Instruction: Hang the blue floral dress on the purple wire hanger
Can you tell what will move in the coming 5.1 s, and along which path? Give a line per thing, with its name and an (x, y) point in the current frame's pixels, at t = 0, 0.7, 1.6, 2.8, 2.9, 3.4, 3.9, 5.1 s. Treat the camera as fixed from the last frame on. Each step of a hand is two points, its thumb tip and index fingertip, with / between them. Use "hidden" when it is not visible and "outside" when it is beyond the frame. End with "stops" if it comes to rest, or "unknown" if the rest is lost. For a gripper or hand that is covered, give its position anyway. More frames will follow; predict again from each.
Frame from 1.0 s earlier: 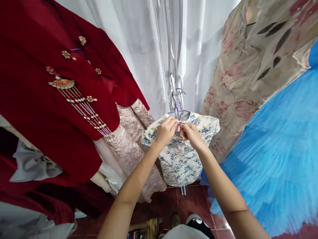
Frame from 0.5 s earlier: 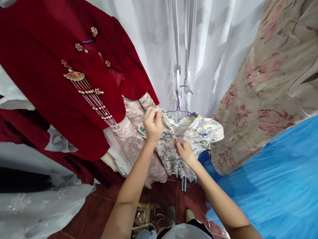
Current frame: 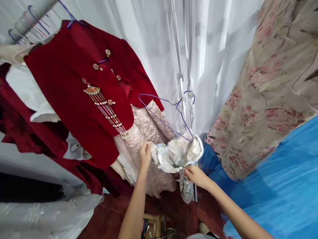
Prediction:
blue floral dress: (179, 156) (195, 181) (181, 150) (172, 191) (183, 166) (184, 158) (179, 148) (197, 154)
purple wire hanger: (174, 112) (174, 112) (174, 112) hidden hidden hidden (193, 122) (193, 122)
left hand: (149, 143)/(151, 147) (184, 177)/(179, 177) (142, 133)/(143, 132) unknown
right hand: (183, 169)/(185, 177) (214, 157)/(213, 162) (203, 130)/(208, 135) outside/(171, 186) (197, 227)/(185, 179) (187, 183)/(187, 181) (176, 164)/(179, 172) (193, 173)/(196, 181)

